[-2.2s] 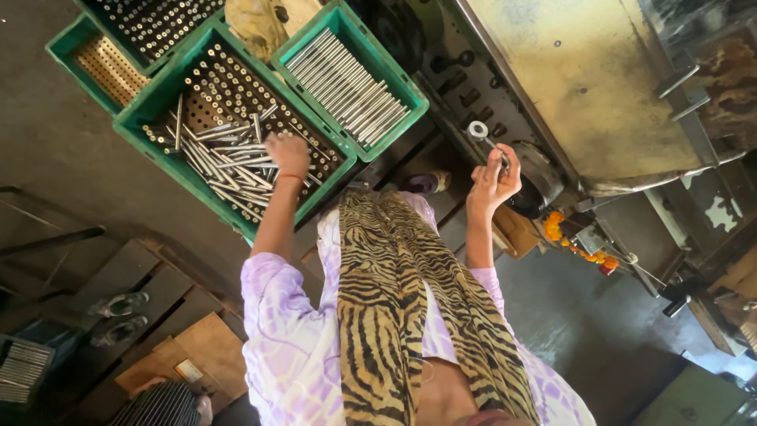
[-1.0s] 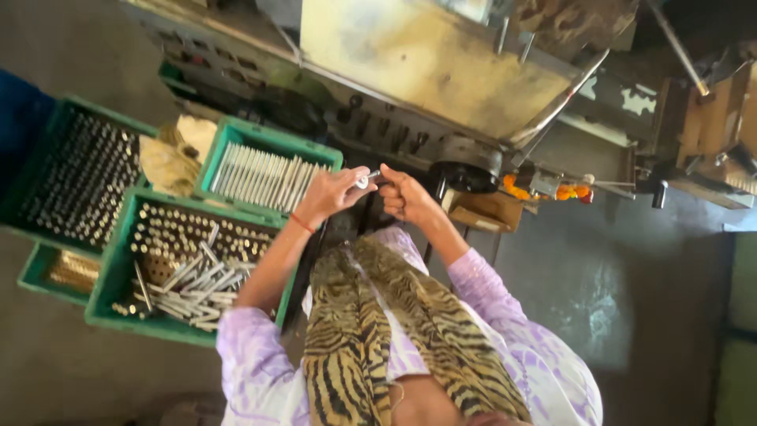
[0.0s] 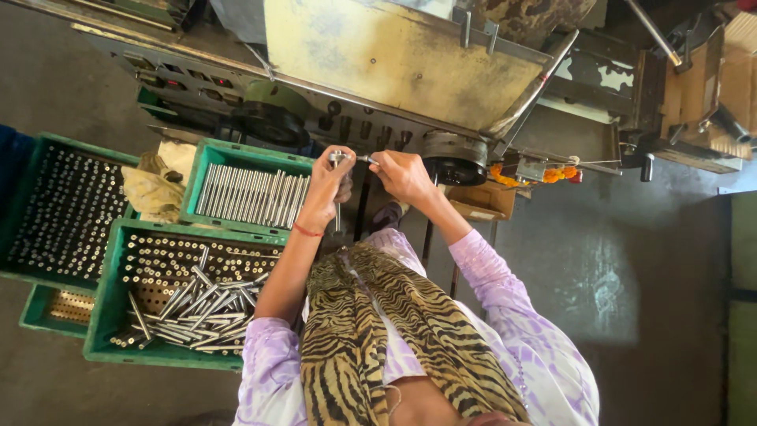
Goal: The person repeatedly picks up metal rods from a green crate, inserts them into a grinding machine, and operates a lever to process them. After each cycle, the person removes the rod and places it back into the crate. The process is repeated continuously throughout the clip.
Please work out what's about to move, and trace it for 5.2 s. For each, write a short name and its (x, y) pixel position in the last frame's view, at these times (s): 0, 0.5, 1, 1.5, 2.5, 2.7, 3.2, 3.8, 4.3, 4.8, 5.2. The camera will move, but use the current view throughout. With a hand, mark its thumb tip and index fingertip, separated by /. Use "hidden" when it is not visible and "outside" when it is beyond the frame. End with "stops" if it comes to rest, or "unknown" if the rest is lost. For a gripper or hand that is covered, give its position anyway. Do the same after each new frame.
long steel lever: (654, 31) (654, 31) (654, 31) (654, 31) outside outside outside outside outside outside outside
ring-shaped steel carrier clamp: (342, 157) (352, 171) (368, 157) (379, 144) outside outside outside outside outside outside outside
shiny steel rod: (338, 207) (345, 182) (350, 197) (370, 164) outside outside outside outside outside outside outside
left hand: (352, 157)/(348, 159) (374, 174)/(363, 165) (380, 163)/(379, 156) (399, 146)/(391, 145) outside outside outside outside outside outside outside
right hand: (373, 167)/(378, 160) (381, 184)/(386, 172) (393, 192)/(391, 191) (415, 169)/(411, 175) outside outside outside/(667, 11) outside/(673, 3) outside/(674, 1) outside/(672, 3) outside/(665, 10)

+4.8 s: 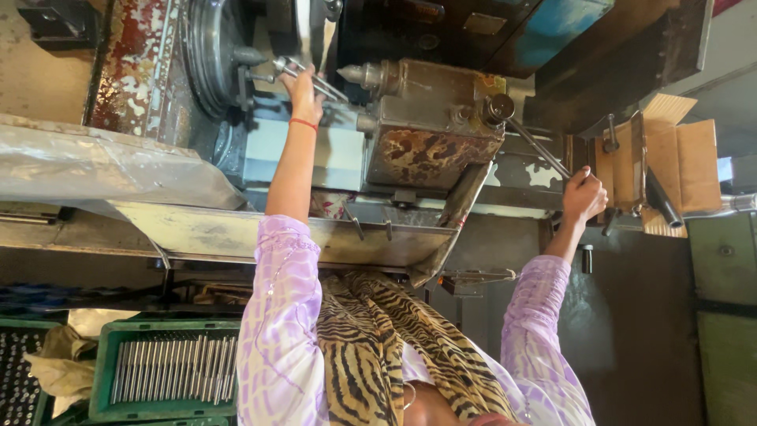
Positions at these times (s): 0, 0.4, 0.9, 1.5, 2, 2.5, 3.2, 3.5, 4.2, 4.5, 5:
long steel lever: (541, 149) (538, 150) (555, 166) stops
ring-shaped steel carrier clamp: (283, 64) (267, 63) (255, 55) hidden hidden hidden hidden hidden hidden hidden hidden
ring-shaped steel carrier clamp: (282, 70) (261, 71) (257, 58) (212, 250) (151, 382) outside outside outside outside outside outside
shiny steel rod: (317, 82) (303, 68) stops
shiny steel rod: (312, 86) (296, 73) (293, 74) (205, 267) (139, 404) outside outside outside hidden hidden hidden
left hand: (312, 56)/(289, 51) (296, 47)/(266, 46) (281, 37)/(260, 39) (226, 253)/(221, 273) (147, 383)/(155, 400) outside outside outside outside outside outside
right hand: (589, 158)/(581, 175) (582, 163)/(576, 179) (586, 228)/(569, 232) (467, 320)/(456, 318) (182, 407)/(186, 412) outside outside outside outside outside outside

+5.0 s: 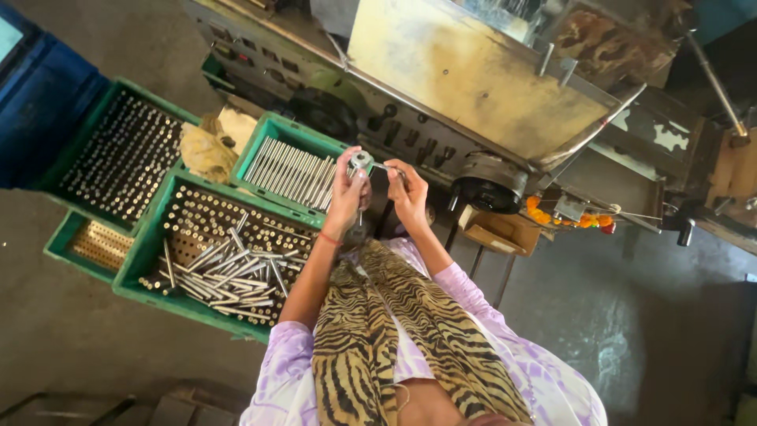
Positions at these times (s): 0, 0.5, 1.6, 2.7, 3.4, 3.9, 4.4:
ring-shaped steel carrier clamp: (363, 162) (378, 202) (391, 191) (397, 183) (335, 157) (415, 63) outside
shiny steel rod: (360, 195) (370, 209) (386, 199) (388, 203) (340, 193) (411, 108) outside
left hand: (363, 173)/(358, 152) (386, 212)/(383, 192) (413, 194)/(403, 189) (414, 185)/(406, 185) (334, 149)/(334, 155) (415, 53)/(408, 65) outside
right hand: (392, 169)/(388, 163) (399, 183)/(397, 202) (421, 205)/(419, 197) (424, 207)/(421, 212) (439, 179)/(450, 186) (581, 90)/(590, 106) outside

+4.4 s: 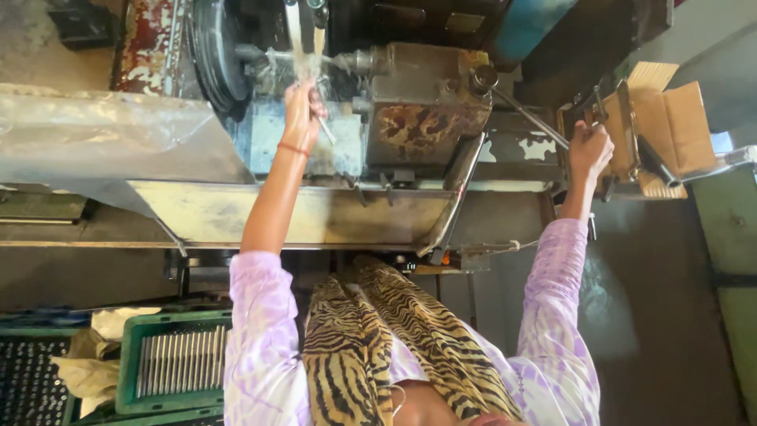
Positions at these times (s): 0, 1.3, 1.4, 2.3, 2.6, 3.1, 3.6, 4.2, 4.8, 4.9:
ring-shaped steel carrier clamp: (267, 57) (267, 57) (267, 57) (284, 53) (284, 39) (281, 57) (273, 59) (267, 57) stops
ring-shaped steel carrier clamp: (300, 86) (293, 61) (293, 64) (292, 50) (293, 25) (285, 43) (277, 43) (267, 43) stops
shiny steel rod: (300, 58) (300, 58) (300, 58) (313, 69) (316, 55) (311, 70) (303, 67) (299, 62) stops
shiny steel rod: (323, 123) (320, 90) (320, 90) (325, 74) (326, 42) (319, 56) (310, 53) (304, 47) stops
left hand: (313, 69)/(310, 74) (309, 43)/(298, 36) (309, 42)/(299, 38) (314, 26)/(299, 27) (317, 18)/(299, 11) (312, 31)/(291, 28) (307, 32)/(279, 29) (301, 27)/(267, 26) stops
right hand: (578, 109)/(584, 127) (580, 110)/(574, 131) (579, 110)/(574, 132) (578, 110)/(572, 127) (580, 109)/(573, 128) (581, 107)/(574, 129) (581, 107)/(573, 129) (569, 123)/(564, 140) (564, 138)/(573, 147) (560, 143)/(580, 135)

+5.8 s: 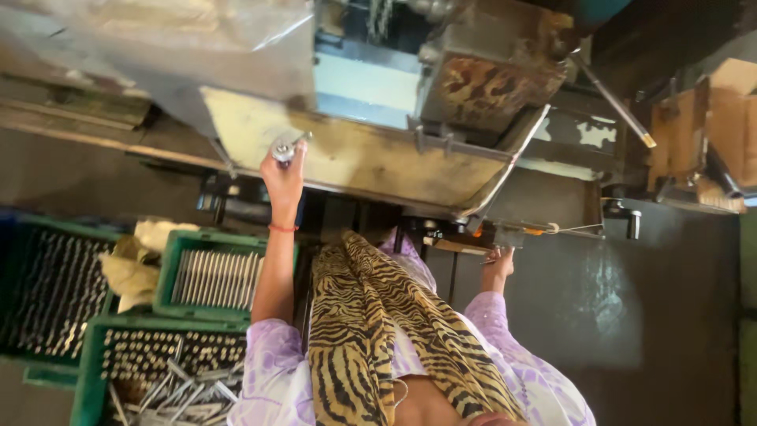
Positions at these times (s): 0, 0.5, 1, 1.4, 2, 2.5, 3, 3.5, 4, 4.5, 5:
ring-shaped steel carrier clamp: (285, 150) (230, 261) (196, 324) (184, 311) (289, 286) (304, 295) (260, 315) (257, 323) (269, 330) (265, 344) (258, 357)
shiny steel rod: (283, 157) (232, 260) (194, 328) (183, 315) (219, 329) hidden hidden hidden hidden hidden hidden
shiny steel rod: hidden hidden hidden hidden hidden hidden (243, 358) (251, 342) (254, 355) (259, 361) (248, 401)
left hand: (303, 142)/(297, 154) (241, 238)/(242, 258) (204, 302)/(203, 325) (191, 301)/(196, 301) (233, 328)/(237, 320) (241, 357)/(242, 358) (214, 334)/(224, 313) (268, 330)/(252, 315) (274, 350)/(262, 337) (286, 350)/(272, 343) (275, 367)/(271, 356)
right hand: (516, 236)/(502, 237) (263, 248)/(263, 259) (219, 291)/(216, 295) (205, 305)/(206, 292) (311, 296)/(314, 284) (323, 304)/(325, 294) (281, 318)/(281, 307) (291, 325)/(290, 311) (316, 306)/(307, 318) (301, 354)/(311, 332) (295, 388)/(308, 382)

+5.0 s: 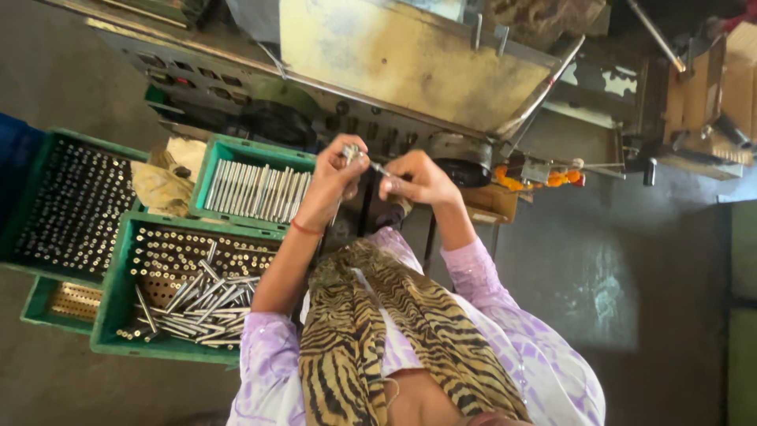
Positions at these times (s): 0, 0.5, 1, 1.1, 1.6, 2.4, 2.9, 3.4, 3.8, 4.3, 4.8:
long steel lever: (656, 35) (656, 35) (656, 35) (656, 35) (656, 35) (656, 35) outside (648, 8) stops
ring-shaped steel carrier clamp: (352, 154) (356, 163) (335, 154) (318, 164) (294, 186) (374, 85) outside outside outside stops
shiny steel rod: (339, 195) (352, 186) (330, 163) (294, 197) (291, 192) (399, 49) outside outside outside outside outside
left hand: (369, 162)/(366, 152) (373, 165)/(365, 161) (345, 154)/(335, 147) (330, 167)/(317, 154) (310, 186)/(301, 180) (386, 96)/(378, 84) outside outside outside outside outside
right hand: (385, 186)/(390, 194) (399, 187)/(393, 188) (468, 161)/(454, 171) (479, 161)/(471, 172) (420, 178)/(414, 189) (510, 84)/(502, 96) outside/(710, 4) outside/(688, 24) stops

